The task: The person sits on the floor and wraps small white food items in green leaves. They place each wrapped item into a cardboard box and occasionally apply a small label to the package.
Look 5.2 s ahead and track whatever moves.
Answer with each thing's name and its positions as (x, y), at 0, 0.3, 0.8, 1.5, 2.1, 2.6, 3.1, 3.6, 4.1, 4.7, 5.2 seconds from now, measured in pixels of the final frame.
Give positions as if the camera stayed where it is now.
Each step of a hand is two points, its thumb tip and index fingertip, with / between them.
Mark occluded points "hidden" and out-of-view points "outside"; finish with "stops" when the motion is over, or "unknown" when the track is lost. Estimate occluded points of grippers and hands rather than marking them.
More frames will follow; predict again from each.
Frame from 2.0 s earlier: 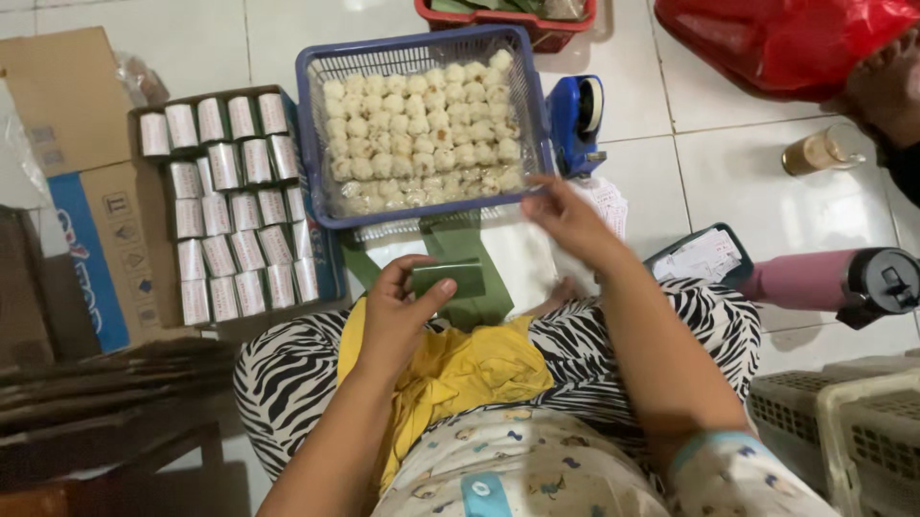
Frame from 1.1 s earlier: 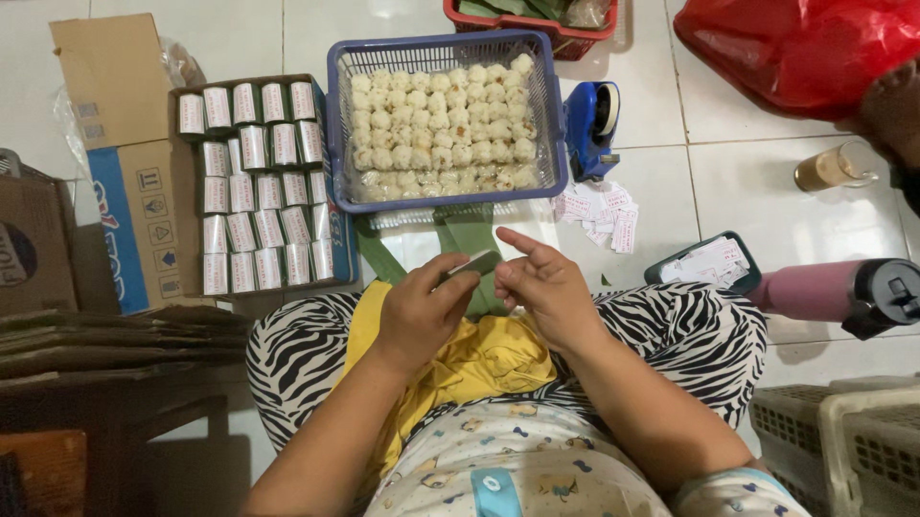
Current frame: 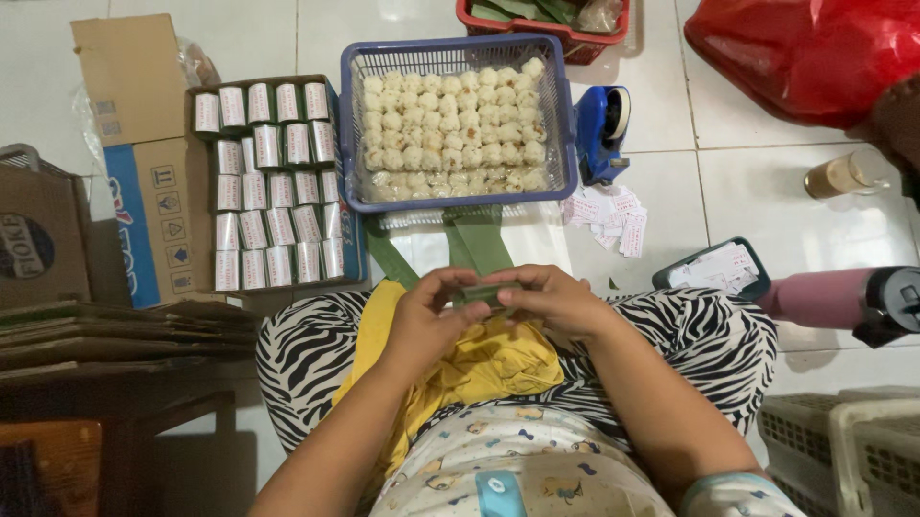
labelled green leaf packet: (482, 297) (479, 284) (223, 156) (261, 147) (257, 155) stops
clear plastic sheet: hidden hidden hidden hidden hidden (528, 270) (704, 83) hidden hidden (531, 194) (507, 180)
left hand: (485, 315)/(475, 280) (470, 302)/(473, 272) (245, 150)/(212, 139) (264, 149)/(248, 139) (370, 180)/(350, 161) (503, 254)/(509, 263) (505, 264)/(508, 278) (529, 277)/(529, 279) (536, 278)/(534, 282) (537, 280)/(535, 283) (527, 269)/(525, 267)
right hand: (501, 299)/(484, 285) (489, 300)/(478, 265) (488, 265)/(486, 237) (520, 251)/(544, 241) (550, 231)/(554, 227) (540, 240)/(525, 246) (651, 124)/(648, 109) (527, 189)/(525, 190) (525, 202)/(531, 194) (506, 199)/(527, 194) (500, 177)/(503, 188)

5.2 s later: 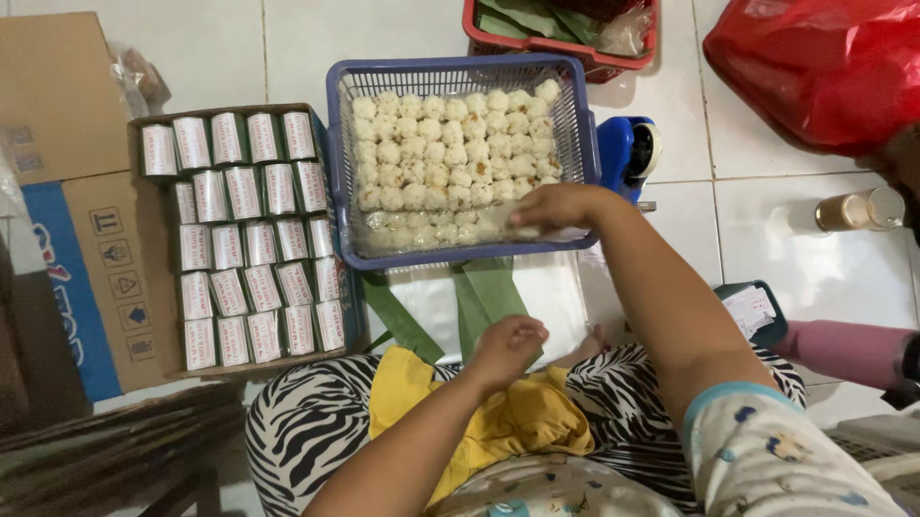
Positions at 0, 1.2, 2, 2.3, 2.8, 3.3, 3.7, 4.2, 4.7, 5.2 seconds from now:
clear plastic sheet: (515, 224) (543, 424) (573, 402) (572, 380) (569, 387) (568, 386) (581, 375) (565, 391) (523, 369) (553, 302)
white rice ball: hidden hidden (558, 396) (569, 395) (570, 395) (569, 395) (570, 380) (569, 398) (559, 338) (552, 293)
green banana leaf wrapper: (492, 296) (492, 296) (492, 296) (492, 296) (492, 296) (492, 296) (492, 296) (492, 296) (492, 296) (511, 324)
left hand: (542, 332)/(535, 323) (484, 336)/(520, 318) (523, 368)/(568, 359) (559, 432)/(557, 342) (540, 392)/(548, 361) (568, 414)/(558, 364) (569, 394)/(567, 370) (553, 375)/(555, 359) (500, 356)/(509, 332) (508, 303)/(471, 298)
right hand: (510, 223)/(509, 229) (535, 413)/(534, 369) (589, 410)/(589, 397) (595, 382)/(597, 369) (612, 420)/(618, 413) (601, 398)/(606, 388) (599, 402)/(607, 342) (587, 389)/(580, 374) (571, 419)/(551, 386) (558, 305)/(552, 285)

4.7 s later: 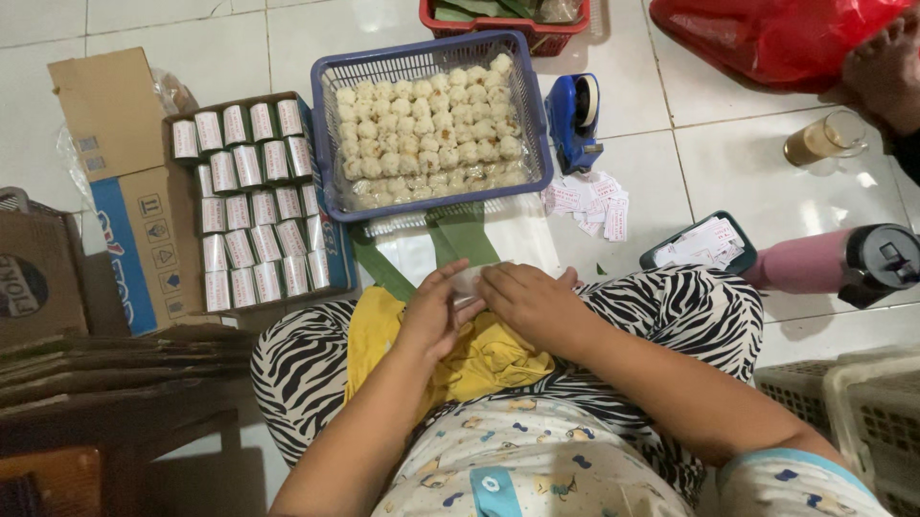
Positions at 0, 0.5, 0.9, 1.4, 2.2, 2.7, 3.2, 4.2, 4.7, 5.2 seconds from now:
clear plastic sheet: (470, 283) (507, 237) (506, 246) (481, 241) (471, 238) (480, 253) (487, 237) hidden hidden hidden
white rice ball: (504, 258) (506, 229) (499, 236) (481, 241) (473, 245) hidden hidden hidden hidden hidden
green banana leaf wrapper: (463, 238) (477, 264) (469, 253) (492, 257) (481, 257) (486, 280) (494, 256) (499, 290) (496, 293) (479, 286)
left hand: (455, 279)/(466, 262) (475, 250)/(446, 251) (467, 240)/(458, 237) (452, 237)/(476, 235) (476, 248)/(478, 235) (473, 256)/(483, 247) (486, 269)/(494, 252) (496, 287)/(498, 284) (487, 282)/(497, 267) (458, 271)/(474, 258)
right hand: (506, 314)/(485, 284) (508, 237)/(508, 225) (503, 243)/(504, 225) (491, 251)/(490, 233) (491, 253)/(494, 232) (497, 282)/(461, 282) (496, 286)/(496, 261) (510, 280)/(495, 272) (514, 285)/(488, 263) (502, 310)/(480, 275)

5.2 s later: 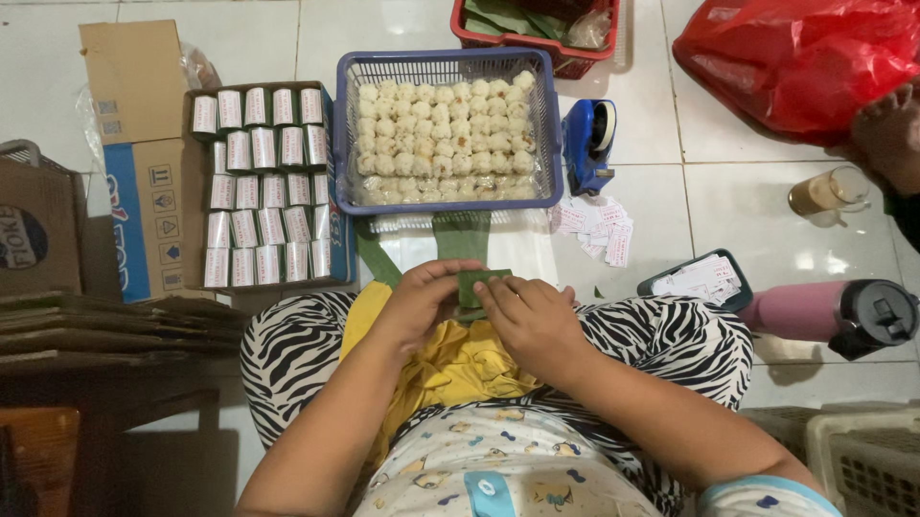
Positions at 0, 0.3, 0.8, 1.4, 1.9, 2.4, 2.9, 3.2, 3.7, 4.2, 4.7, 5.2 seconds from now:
green banana leaf wrapper: (482, 290) (486, 278) (496, 263) (494, 254) (486, 259) (487, 261) (482, 268) (469, 274) stops
left hand: (460, 278)/(477, 266) (464, 286)/(476, 263) (424, 245)/(412, 230) (404, 235)/(401, 235) (465, 273)/(471, 252) (481, 266)/(469, 248) (482, 273)/(481, 259) (477, 278)/(474, 266) (465, 266)/(453, 248) stops
right hand: (499, 320)/(481, 283) (494, 302)/(492, 270) (508, 264)/(497, 257) (506, 256)/(496, 248) (499, 261)/(489, 256) (500, 270)/(492, 257) (498, 275)/(483, 265) (490, 278)/(492, 268) (564, 220)/(571, 208) (568, 221)/(570, 206) (574, 205)/(576, 203) (579, 216)/(580, 214)

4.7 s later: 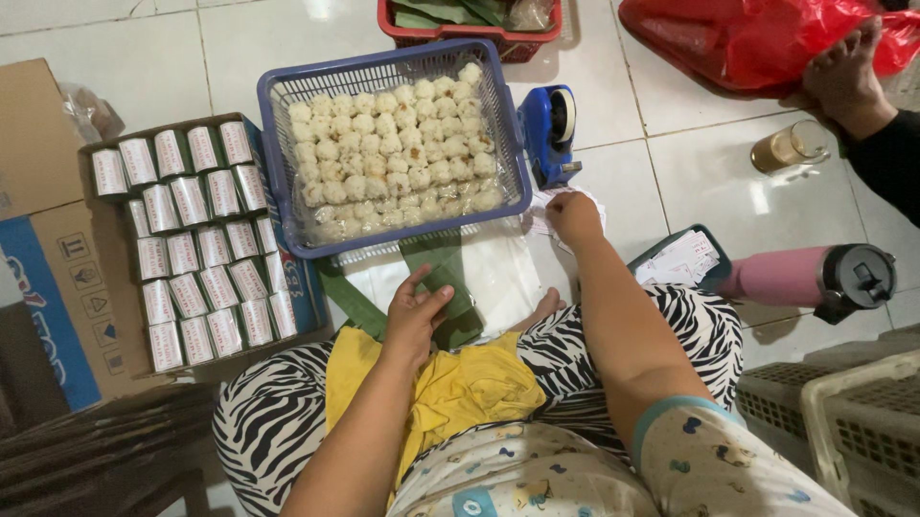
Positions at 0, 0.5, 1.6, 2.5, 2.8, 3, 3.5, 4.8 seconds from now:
white label with red print: hidden hidden hidden (460, 271) (467, 270) (467, 270) (451, 288) (445, 292)
left hand: (446, 292)/(429, 268) (446, 293)/(428, 268) (446, 292)/(428, 268) (435, 290)/(412, 256) stops
right hand: (544, 203)/(545, 201) (550, 213)/(550, 210) (541, 227)/(536, 224) (471, 270)/(471, 271) (477, 270)/(480, 268) (477, 272)/(480, 270) (463, 289)/(468, 286) (458, 294)/(459, 286)

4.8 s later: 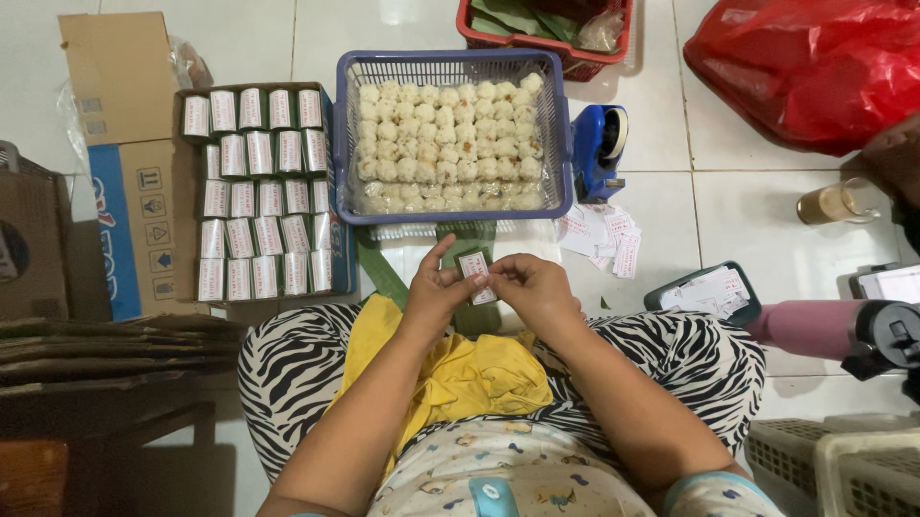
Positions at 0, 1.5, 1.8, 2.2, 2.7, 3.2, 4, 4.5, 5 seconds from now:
green banana leaf wrapper: (470, 271) (483, 282) (483, 287) (476, 292) (475, 297) (482, 308) (466, 295) (464, 288) (471, 278)
clear plastic sheet: (470, 271) (483, 279) (486, 281) (476, 289) (476, 286) (482, 308) (466, 295) (464, 288) (471, 278)
white label with red print: (477, 277) (481, 286) (481, 297) (470, 292) hidden hidden hidden hidden hidden
left hand: (477, 280)/(453, 238) (475, 283)/(470, 256) (474, 285)/(476, 276) (464, 279)/(467, 273) (466, 286)/(474, 279) (473, 319)/(475, 289) (465, 298)/(456, 255) (461, 288)/(450, 243) (468, 283)/(459, 258)
right hand: (490, 280)/(492, 274) (495, 284)/(489, 265) (485, 289)/(487, 257) (495, 318)/(474, 295) (491, 315)/(486, 291) (486, 314)/(506, 261) (610, 177)/(607, 175) (614, 211)/(612, 209) (502, 282)/(520, 215)

